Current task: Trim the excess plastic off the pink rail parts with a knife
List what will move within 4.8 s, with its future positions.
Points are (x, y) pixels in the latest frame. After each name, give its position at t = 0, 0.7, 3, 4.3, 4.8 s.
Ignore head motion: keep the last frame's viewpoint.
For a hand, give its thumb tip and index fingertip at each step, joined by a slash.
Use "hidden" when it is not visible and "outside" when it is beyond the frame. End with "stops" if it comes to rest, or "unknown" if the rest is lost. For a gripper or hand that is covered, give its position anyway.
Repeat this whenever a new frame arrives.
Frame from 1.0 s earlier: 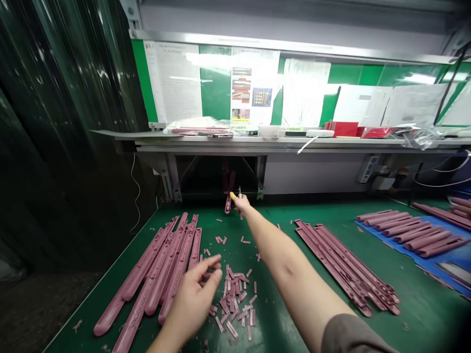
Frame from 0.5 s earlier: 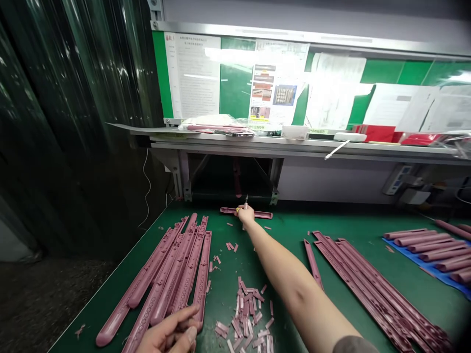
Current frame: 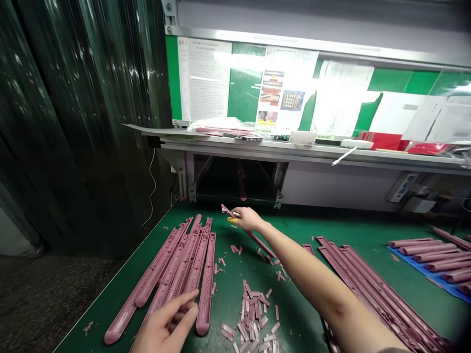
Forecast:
small trimming knife: (256, 234) outside outside outside outside
pink plastic rail: (250, 233) outside outside hidden outside
left hand: (200, 300)/(200, 290) outside outside unknown
right hand: (229, 218)/(230, 216) outside outside outside outside

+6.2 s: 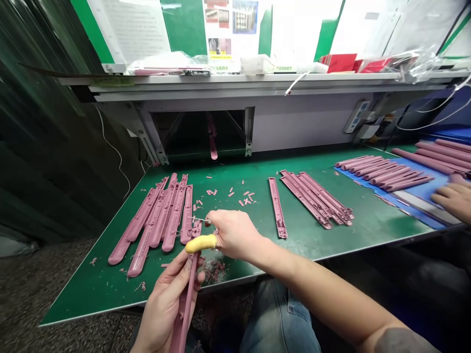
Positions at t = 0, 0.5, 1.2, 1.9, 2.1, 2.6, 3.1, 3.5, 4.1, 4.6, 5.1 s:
small trimming knife: (208, 222) (214, 349) (213, 239) (199, 321) (200, 308) (209, 312) (222, 251) (211, 279) (211, 281) (211, 280) (210, 272)
pink plastic rail: (186, 299) (170, 282) (186, 304) (100, 288) (90, 308) (95, 277) (138, 288) (129, 263) (92, 338) (156, 317) (163, 312)
left hand: (194, 262)/(191, 249) (172, 228)/(171, 217) (188, 274)/(194, 254) (71, 272)/(85, 247) (94, 324)/(94, 284) (24, 269)/(50, 235) (176, 301)/(193, 267) (156, 295)/(194, 275) (160, 319)/(177, 280) (177, 323)/(194, 279) (186, 307)/(191, 267)
right hand: (193, 241)/(212, 229) outside (192, 267)/(218, 251) (199, 329)/(200, 320) (199, 315)/(205, 311) (189, 344)/(191, 304) (224, 277)/(217, 275) (192, 316)/(216, 281) (206, 283)/(219, 284) (207, 281)/(220, 284) (209, 267)/(219, 273)

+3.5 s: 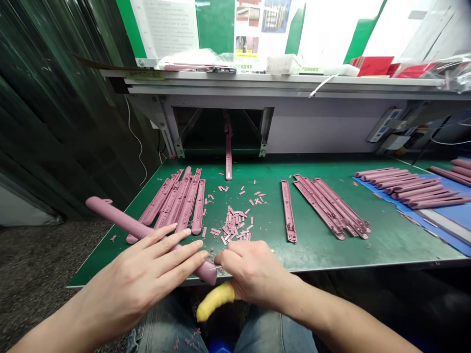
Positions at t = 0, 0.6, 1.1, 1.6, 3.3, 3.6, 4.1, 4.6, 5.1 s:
small trimming knife: (223, 269) (224, 270) (224, 269) (223, 262) (233, 181) (246, 238) (243, 232) (224, 266) (225, 262)
pink plastic rail: (155, 240) (123, 299) (176, 292) (179, 290) hidden hidden hidden hidden hidden
pink plastic rail: (229, 153) (229, 153) (229, 153) (229, 153) (215, 178) (206, 240) (186, 280) (175, 293) (136, 277)
left hand: (173, 273)/(211, 260) (176, 296)/(197, 262) (192, 302)/(212, 264) (198, 290)/(206, 254) (172, 224)/(180, 222) (226, 231)/(226, 234) (191, 264)/(205, 262) (183, 295)/(193, 271) (147, 275)/(158, 270)
right hand: (205, 299)/(227, 271) (220, 270)/(230, 275) (222, 269)/(232, 274) (223, 257)/(230, 265) (214, 195)/(219, 198) (222, 251)/(225, 240) (245, 239)/(231, 231) (226, 273)/(210, 257) (224, 272)/(208, 252)

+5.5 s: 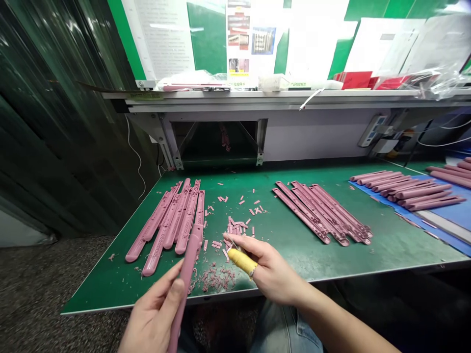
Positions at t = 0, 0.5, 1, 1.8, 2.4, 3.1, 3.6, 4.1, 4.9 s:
small trimming knife: (235, 246) (225, 248) (220, 265) (207, 271) (242, 206) (215, 257) (210, 301) (206, 265) (226, 230)
pink plastic rail: (181, 294) (206, 309) (197, 320) (183, 294) (200, 292) (198, 326) (170, 295) (187, 304) (197, 285)
left hand: (191, 279)/(188, 266) (209, 280)/(209, 287) (206, 266)/(206, 269) (194, 232)/(194, 239) (208, 260)/(209, 250) (208, 256)/(208, 245) (184, 228)/(185, 226) (195, 235)/(195, 231) (199, 252)/(205, 253)
right hand: (232, 259)/(221, 238) (215, 258)/(230, 255) (213, 275)/(227, 273) (210, 279)/(208, 266) (246, 214)/(236, 212) (212, 269)/(224, 267) (215, 302)/(205, 298) (195, 286)/(211, 276) (218, 239)/(216, 246)

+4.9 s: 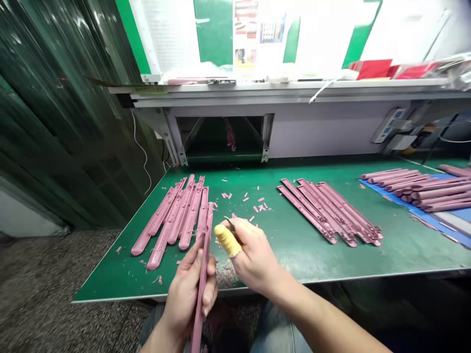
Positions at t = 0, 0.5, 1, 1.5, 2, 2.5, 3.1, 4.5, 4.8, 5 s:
small trimming knife: (231, 227) (225, 234) (226, 244) outside (225, 327) (223, 302) (249, 304) (235, 296) (233, 280) (229, 284)
pink plastic rail: (202, 284) (209, 291) (210, 298) outside (139, 290) (132, 315) (160, 256) hidden (183, 328) (186, 324)
left hand: (204, 248)/(210, 249) (209, 266)/(214, 253) (212, 273)/(216, 259) (163, 331)/(190, 299) (174, 352)/(185, 266) outside/(194, 275) (175, 262)/(133, 231) unknown
right hand: (224, 235)/(221, 242) (217, 243)/(218, 257) (225, 250)/(232, 260) outside (227, 339)/(233, 341) (224, 308)/(234, 314) (219, 313)/(216, 309) (236, 291)/(241, 296) (227, 282)/(238, 282) (231, 276)/(239, 283)

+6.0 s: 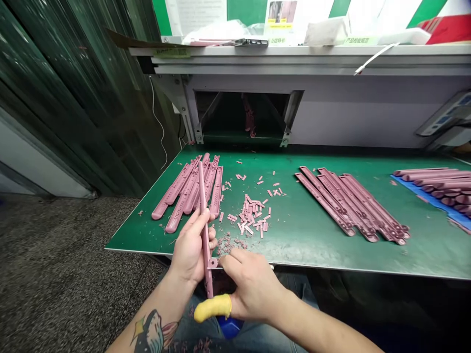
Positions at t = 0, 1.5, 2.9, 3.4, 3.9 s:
small trimming knife: (225, 263) (225, 279) (273, 298) (276, 257) (376, 224)
pink plastic rail: (205, 230) (209, 228) (242, 232) (249, 226) hidden
left hand: (213, 211)/(211, 211) (207, 208)/(220, 201) (256, 214)/(249, 202) (271, 213)/(253, 195) (327, 202)/(322, 196)
right hand: (200, 324)/(226, 283) (212, 310)/(230, 288) (281, 319)/(271, 290) (283, 270)/(280, 252) (354, 222)/(344, 205)

